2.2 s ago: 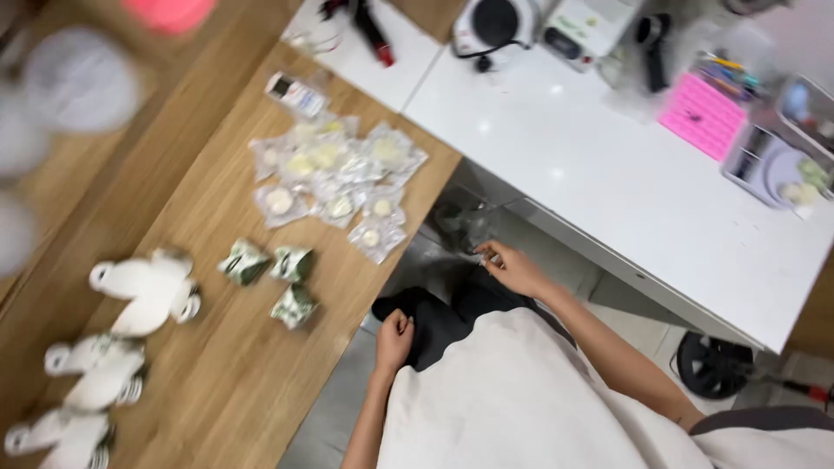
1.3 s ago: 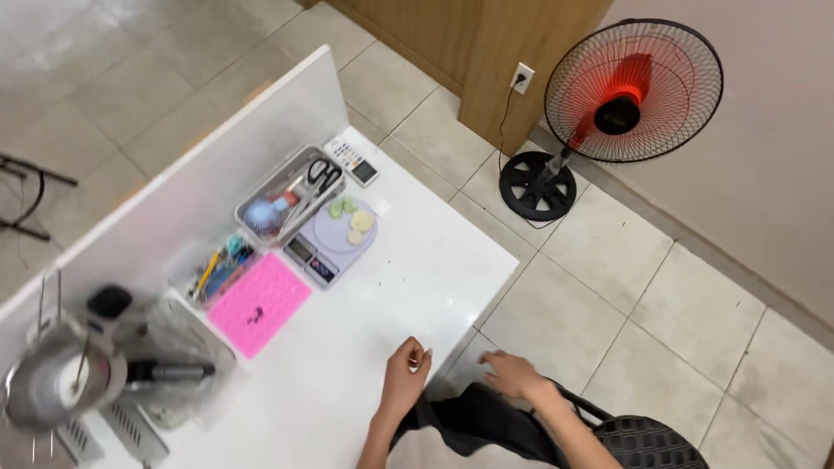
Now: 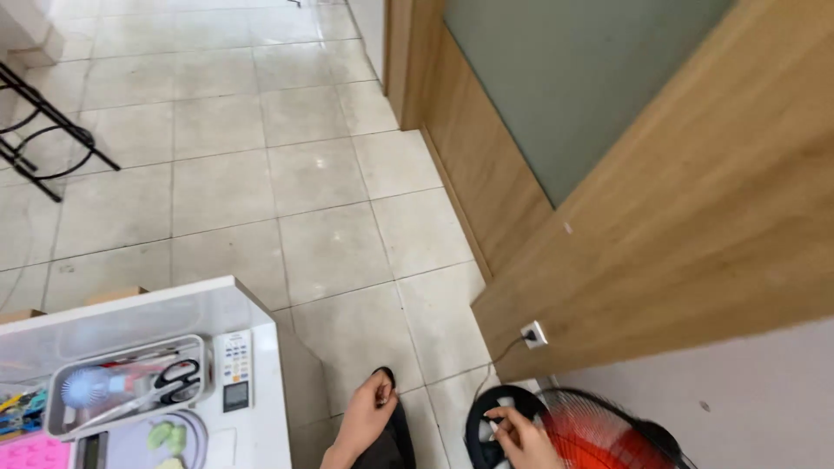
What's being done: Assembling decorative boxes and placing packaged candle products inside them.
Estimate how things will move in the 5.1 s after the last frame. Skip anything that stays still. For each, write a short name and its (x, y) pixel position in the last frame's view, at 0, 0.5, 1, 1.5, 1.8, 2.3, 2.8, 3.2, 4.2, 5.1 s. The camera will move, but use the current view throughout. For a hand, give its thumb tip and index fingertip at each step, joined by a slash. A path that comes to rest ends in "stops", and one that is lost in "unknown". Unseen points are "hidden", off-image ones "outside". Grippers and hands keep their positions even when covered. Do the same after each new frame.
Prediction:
left hand: (398, 399)/(385, 400) (357, 207)/(348, 210) (322, 115)/(315, 118) (286, 91)/(279, 91) (286, 6)/(280, 8) unknown
right hand: (501, 432)/(494, 416) (461, 234)/(458, 228) (470, 120)/(474, 119) (379, 37)/(379, 39) (380, 34)/(384, 38) outside outside outside outside outside

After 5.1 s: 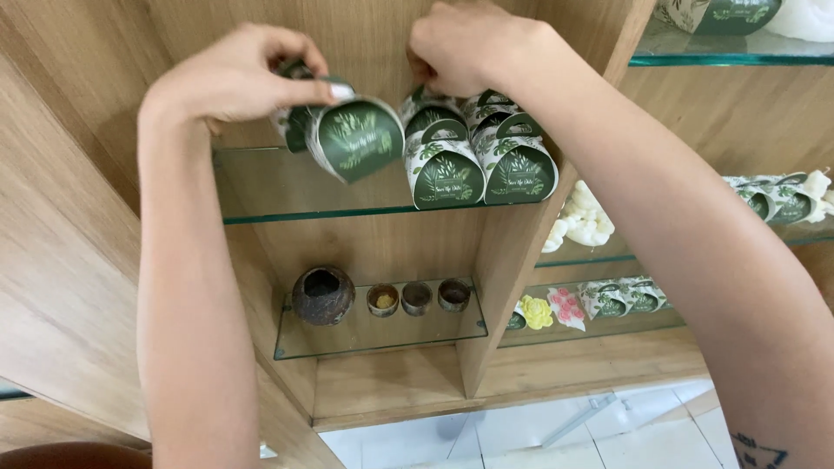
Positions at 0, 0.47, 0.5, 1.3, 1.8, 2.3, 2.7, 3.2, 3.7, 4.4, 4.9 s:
pair of green leaf-print gift boxes: (339, 133) (344, 47) (382, 69) outside outside outside outside outside outside outside outside
green leaf-print gift box: (425, 102) (649, 353) (666, 371) outside outside outside outside outside outside outside outside
left hand: (334, 103)/(324, 92) (310, 67)/(254, 5) (390, 92)/(320, 36) outside outside outside outside outside outside outside outside

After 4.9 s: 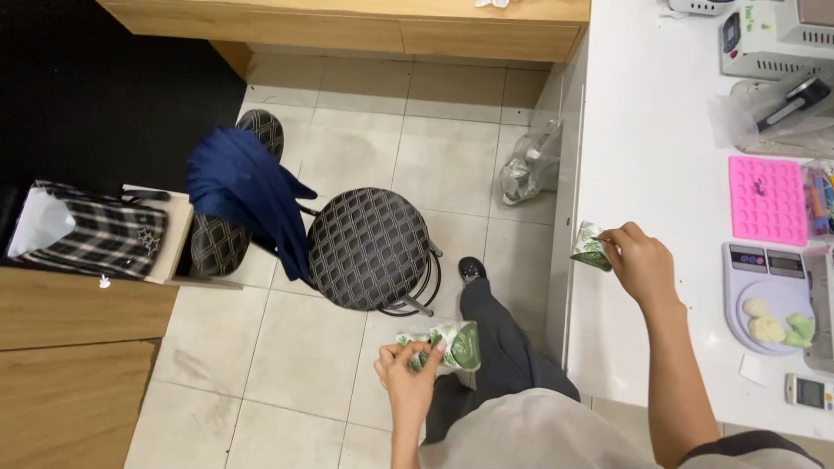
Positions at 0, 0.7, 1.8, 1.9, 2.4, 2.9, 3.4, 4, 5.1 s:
pair of green leaf-print gift boxes: (439, 348) outside outside outside outside stops
green leaf-print gift box: (592, 246) outside outside outside outside stops
green leaf-print gift box: hidden outside outside outside outside (435, 4) (428, 5) outside (427, 6)
left hand: (441, 351)/(429, 357) (458, 129)/(447, 138) outside outside outside outside outside outside outside
right hand: (607, 247)/(605, 242) (510, 75)/(507, 71) outside outside outside outside outside outside outside

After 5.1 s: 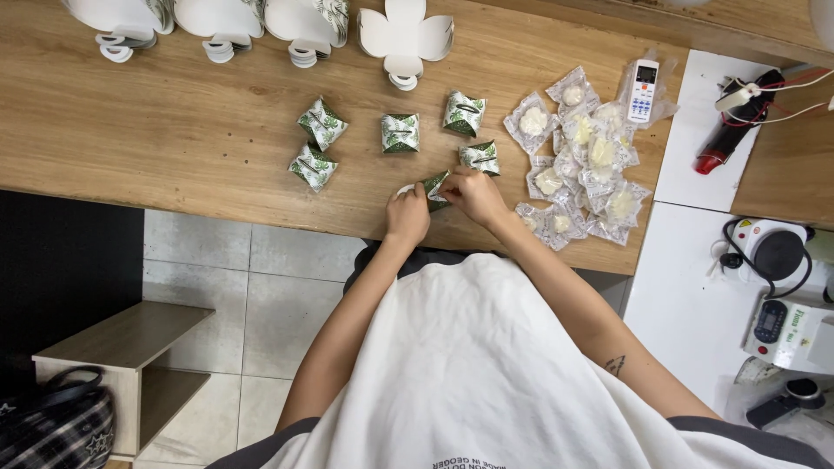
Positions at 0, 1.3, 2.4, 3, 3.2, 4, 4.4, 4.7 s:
green leaf-print gift box: (431, 190) (438, 183) (410, 185) (418, 176) (424, 178) (422, 187) (308, 160) (337, 176)
green leaf-print gift box: (478, 158) (478, 158) (478, 158) (478, 158) (478, 158) (478, 158) (487, 175) (464, 168)
wrapped orange flower candle: hidden (425, 174) (456, 174) (589, 103) (560, 113) (539, 160) (532, 163) (527, 165)
left hand: (424, 201)/(418, 189) (425, 200)/(417, 159) (412, 213)/(383, 157) (407, 201)/(399, 171) (405, 207)/(404, 191) (379, 195)/(376, 199) (283, 195)/(287, 202) (305, 199)/(304, 204)
right hand: (444, 195)/(443, 190) (464, 185)/(464, 173) (469, 186)/(471, 181) (588, 128)/(592, 131) (583, 131)/(588, 136) (546, 159)/(555, 158) (491, 181)/(518, 149) (480, 173)/(486, 145)

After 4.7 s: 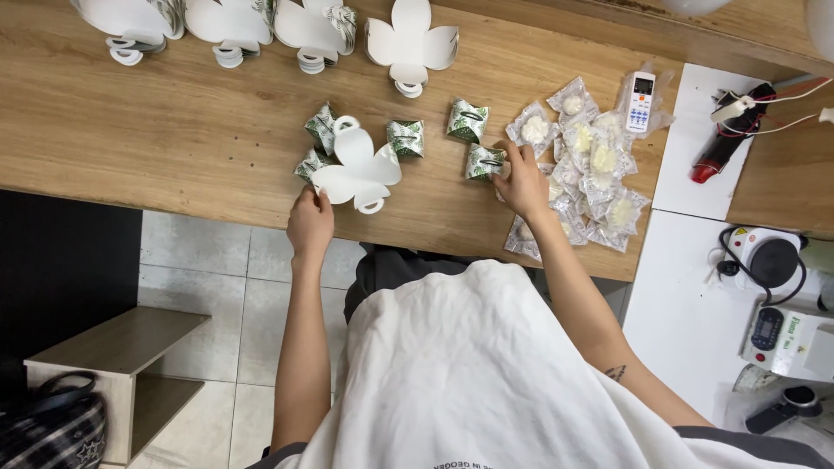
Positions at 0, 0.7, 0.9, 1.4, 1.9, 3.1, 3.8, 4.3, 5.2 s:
green leaf-print gift box: (357, 169) (381, 179) stops
green leaf-print gift box: (485, 163) (465, 178) (469, 198) (471, 188) (475, 178) (467, 176) (471, 178) (473, 186) (476, 194)
left hand: (323, 191)/(321, 196) (432, 181)/(422, 184) (453, 182)/(448, 180) (455, 187)/(451, 188) (453, 188)/(448, 192) (463, 184)/(459, 179) (469, 201)/(452, 197) (489, 237)/(478, 231) (468, 189)/(466, 188)
right hand: (493, 177)/(502, 150) (477, 186)/(475, 180) (478, 197)/(474, 191) (477, 194)/(475, 186) (485, 189)/(481, 169) (473, 203)/(475, 172) (488, 195)/(478, 174) (477, 194)/(471, 191) (489, 200)/(486, 193)

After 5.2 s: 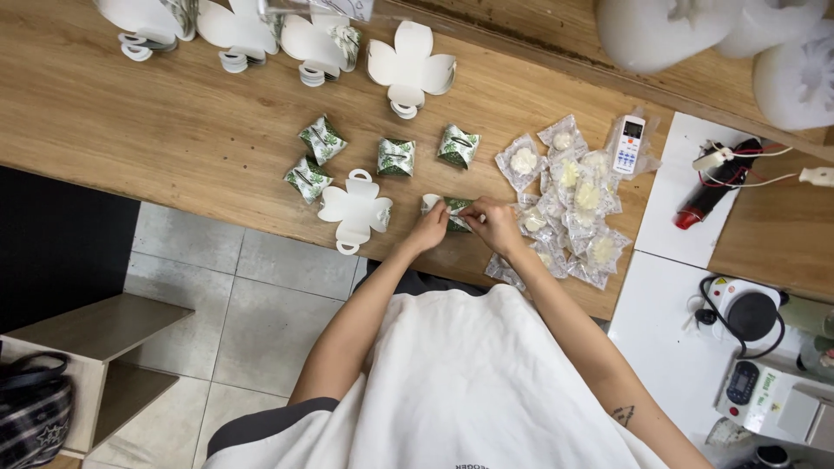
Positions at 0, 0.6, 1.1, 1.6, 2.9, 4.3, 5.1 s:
green leaf-print gift box: (396, 158) (396, 158) (396, 158) (396, 158) (396, 158) (374, 159) (407, 191)
green leaf-print gift box: (451, 214) (453, 205) (443, 194) (445, 199) (447, 206) (364, 205) (333, 200)
wrapped cream flower candle: hidden hidden hidden (437, 193) (526, 199) hidden hidden
left hand: (448, 206)/(446, 204) (455, 209)/(450, 209) (431, 190)/(426, 186) (438, 216)/(439, 172) (452, 214)/(454, 185) (350, 215)/(346, 203) (406, 213)/(402, 207)
right hand: (465, 219)/(462, 212) (466, 218)/(464, 209) (462, 207)/(469, 189) (467, 206)/(461, 184) (513, 207)/(532, 189) (402, 176)/(411, 148) (430, 202)/(431, 188)

